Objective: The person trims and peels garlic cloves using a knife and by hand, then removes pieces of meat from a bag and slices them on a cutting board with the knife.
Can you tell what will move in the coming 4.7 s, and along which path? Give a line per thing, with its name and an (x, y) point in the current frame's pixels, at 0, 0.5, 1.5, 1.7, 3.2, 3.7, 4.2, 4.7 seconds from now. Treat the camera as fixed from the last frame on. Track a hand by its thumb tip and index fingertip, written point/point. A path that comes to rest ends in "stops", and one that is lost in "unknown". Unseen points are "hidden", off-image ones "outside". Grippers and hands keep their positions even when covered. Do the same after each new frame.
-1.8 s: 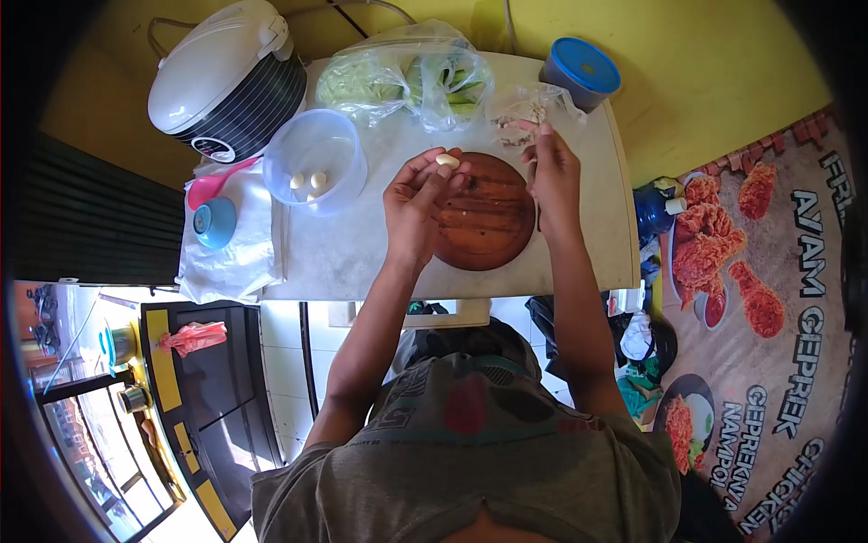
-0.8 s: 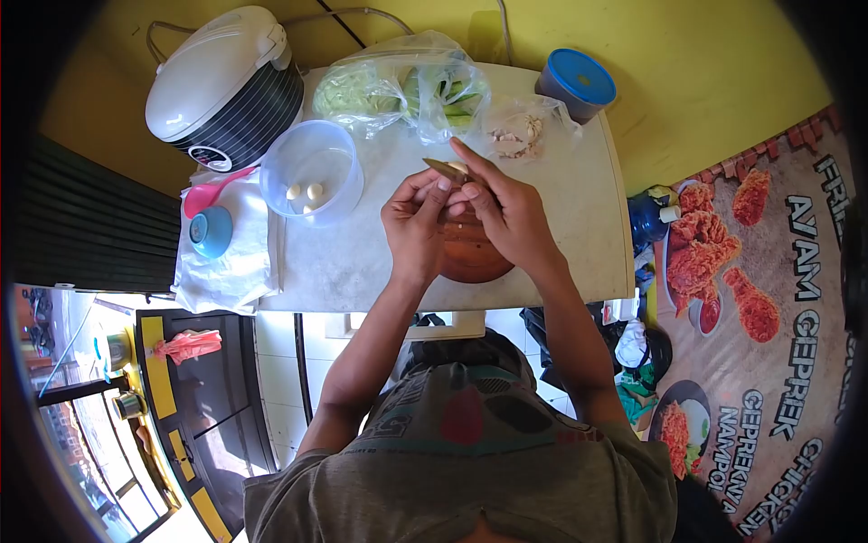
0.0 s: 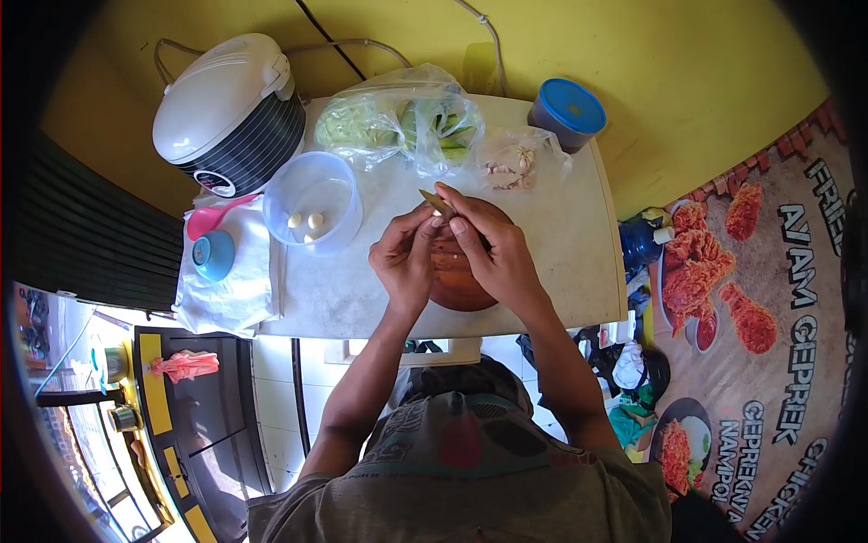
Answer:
small knife with black handle: (452, 214) (472, 218) (458, 220) (456, 220) (546, 161) (481, 236) stops
left hand: (432, 220)/(431, 206) (441, 224)/(440, 210) (436, 222)/(434, 207) (435, 224)/(433, 208) (429, 216)/(429, 198) (440, 213)/(443, 196) stops
right hand: (453, 224)/(444, 185) (479, 218)/(453, 197) (461, 228)/(452, 185) (459, 229)/(450, 188) (528, 153)/(534, 163) (473, 222)/(461, 179) (472, 228)/(458, 191) (474, 226)/(456, 190)

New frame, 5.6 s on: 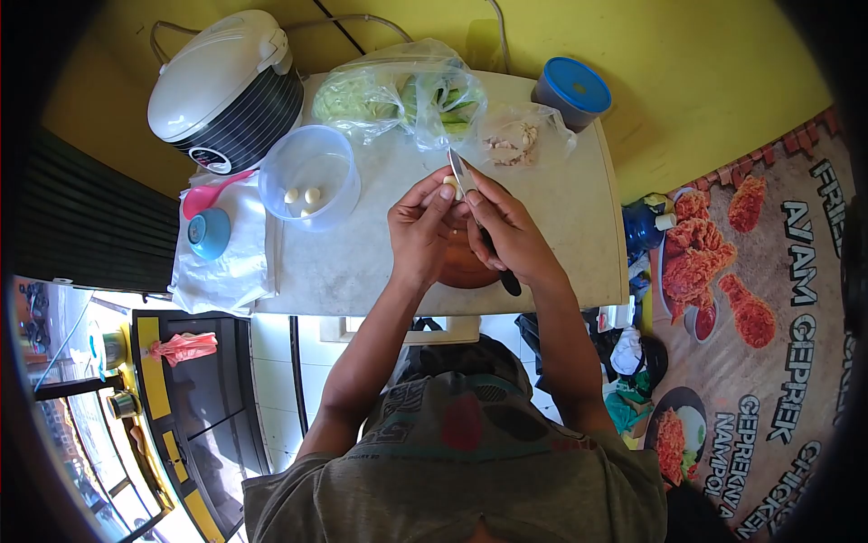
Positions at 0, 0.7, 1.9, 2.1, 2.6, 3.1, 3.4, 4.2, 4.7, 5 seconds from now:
small knife with black handle: (477, 217) (502, 200) (552, 150) (511, 174) (464, 199) (514, 191) (546, 147) (497, 168) (448, 211) (447, 204)
garlic clove: (452, 183) (452, 187) (443, 190) (447, 191) (454, 194) (451, 195) (452, 197) (440, 188) (437, 192) (432, 194)
left hand: (446, 189)/(451, 169) (446, 192)/(445, 169) (447, 203)/(440, 179) (450, 207)/(445, 181) (449, 208)/(445, 192) (447, 209)/(442, 191) (448, 208)/(445, 190) (433, 196)/(429, 174) (433, 204)/(428, 183) (434, 200)/(425, 182)
right hand: (473, 200)/(458, 164) (473, 193)/(464, 165) (534, 138)/(538, 139) (512, 161)/(504, 146) (468, 208)/(457, 177) (510, 164)/(484, 174) (524, 133)/(523, 145) (492, 167)/(486, 145) (447, 219)/(438, 175) (454, 212)/(438, 179)

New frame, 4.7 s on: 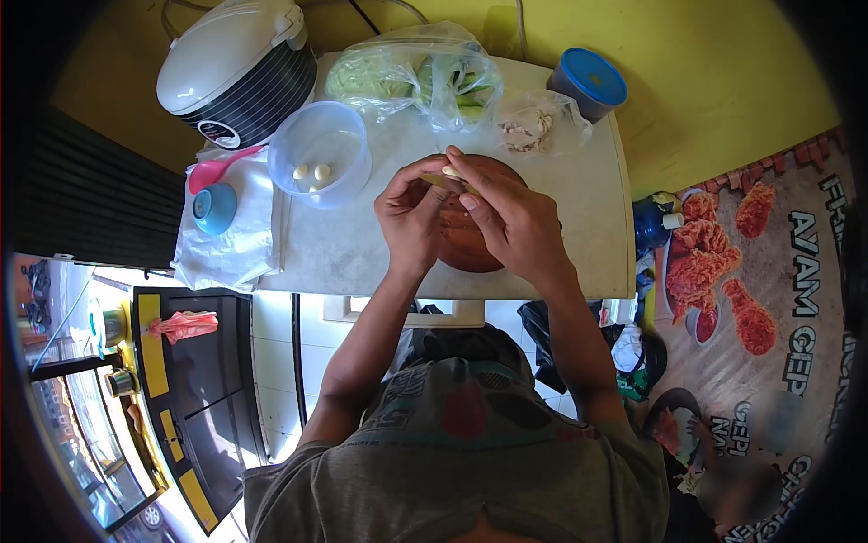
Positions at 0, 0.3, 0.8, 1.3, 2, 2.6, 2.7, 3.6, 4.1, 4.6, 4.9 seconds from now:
small knife with black handle: (464, 190) (462, 183) (482, 174) (502, 165) (490, 188) (563, 122) (528, 147) (485, 155) (459, 160) (519, 125) (358, 141)
garlic clove: (452, 171) (448, 172) (453, 168) (448, 167) (454, 173) (416, 161) (421, 158) (428, 165) (438, 166) (411, 162) (358, 147)
left hand: (447, 184)/(443, 162) (448, 180)/(440, 161) (446, 178)/(440, 159) (438, 172)/(434, 152) (450, 179)/(443, 161) (391, 167)/(395, 146) (393, 165)/(398, 144) (408, 164)/(414, 145) (422, 167)/(426, 147) (378, 165)/(381, 145) (315, 159)/(314, 143)
right hand: (462, 198)/(455, 153) (468, 192)/(455, 158) (471, 179)/(455, 155) (506, 162)/(481, 140) (496, 159)/(463, 157) (548, 123)/(551, 111) (500, 134)/(498, 118) (432, 173)/(432, 159) (454, 161)/(457, 147) (498, 117)/(503, 114) (332, 157)/(336, 148)

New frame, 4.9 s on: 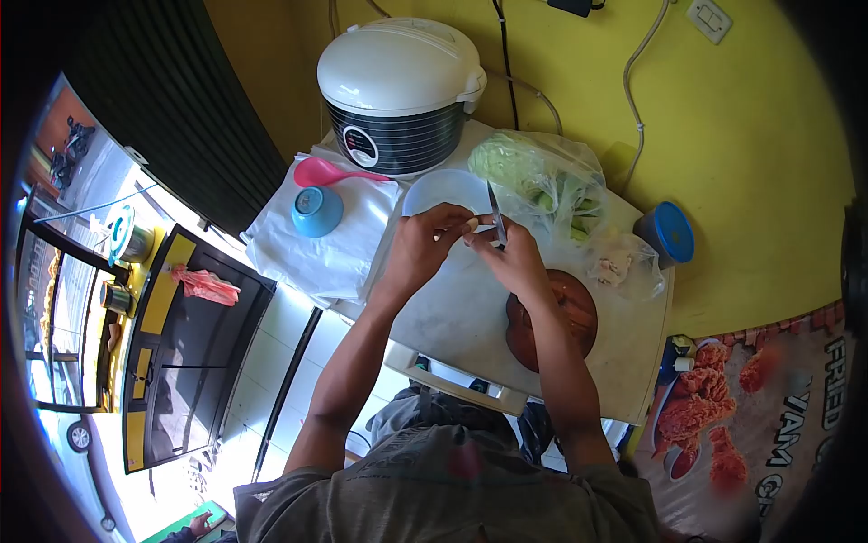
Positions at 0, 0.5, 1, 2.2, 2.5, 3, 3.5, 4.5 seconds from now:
small knife with black handle: (500, 231) (517, 229) (634, 298) (605, 260) (620, 271) (609, 277) (611, 278) (632, 308)
garlic clove: (475, 224) (455, 258) stops
left hand: (460, 229)/(465, 214) (452, 220)/(456, 215) (587, 302)/(603, 296) (566, 284)/(572, 266) (549, 290)/(552, 275) (551, 291)/(551, 278) (548, 288)/(549, 276) (608, 300)/(620, 275)
right hand: (475, 235)/(476, 225) (491, 230)/(493, 236) (621, 288)/(621, 282) (595, 258)/(607, 250) (614, 268)/(626, 260) (599, 280)/(607, 270) (596, 288)/(604, 273) (611, 291)/(608, 294)

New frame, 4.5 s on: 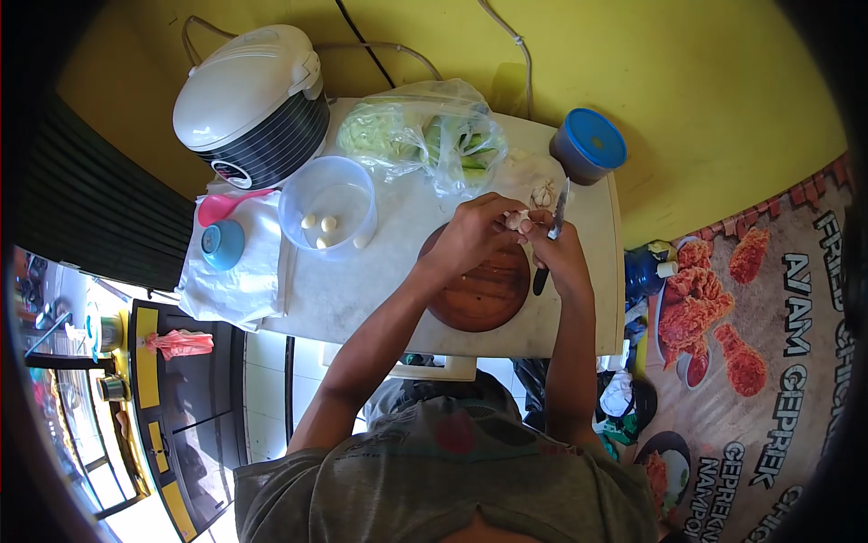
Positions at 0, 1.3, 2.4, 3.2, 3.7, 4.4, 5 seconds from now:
small knife with black handle: (553, 236) (586, 219) (570, 191) (523, 205) (484, 217) (475, 212) (487, 217)
garlic clove with papery skin: (515, 220) (552, 198) (498, 195) (468, 211) (473, 218) (465, 214) (472, 209)
left hand: (518, 236)/(523, 204) (554, 208)/(566, 182) (498, 211)/(500, 184) (468, 220)/(466, 203) (472, 231)/(472, 210) (464, 230)/(459, 202) (471, 216)/(464, 197)
right hand: (519, 225)/(522, 228) (568, 190)/(563, 196) (547, 193)/(546, 192) (528, 205)/(525, 183) (487, 223)/(478, 191) (477, 216)/(463, 198) (492, 201)/(470, 192)

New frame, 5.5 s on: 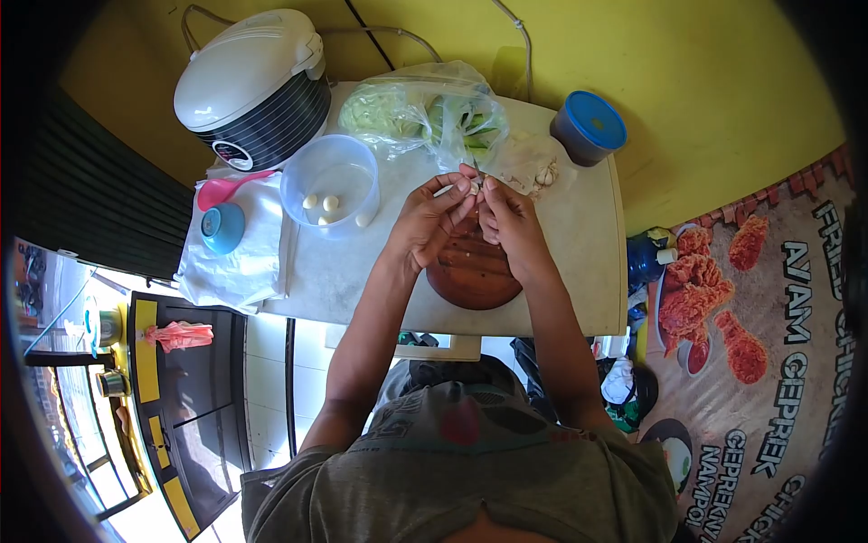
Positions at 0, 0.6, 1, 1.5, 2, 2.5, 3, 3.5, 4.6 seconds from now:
small knife with black handle: (484, 193) (567, 196) (549, 168) (542, 182) (492, 204) (515, 209) (526, 219) (529, 215) (562, 164)
garlic clove with papery skin: (475, 186) (460, 193) (477, 200) (477, 200) (481, 199) (489, 202) (499, 190) (497, 194) (474, 197)
left hand: (459, 181)/(465, 176) (450, 189)/(459, 181) (469, 196)/(476, 189) (467, 195)/(471, 191) (469, 193)/(475, 188) (479, 202)/(477, 187) (492, 199)/(499, 191) (491, 200)/(500, 193) (464, 185)/(471, 185)
right hand: (487, 182)/(465, 175) (569, 165)/(547, 163) (547, 155)/(544, 178) (539, 175)/(531, 163) (493, 206)/(483, 175) (515, 189)/(489, 184) (531, 182)/(499, 180) (539, 180)/(499, 179) (557, 154)/(552, 174)

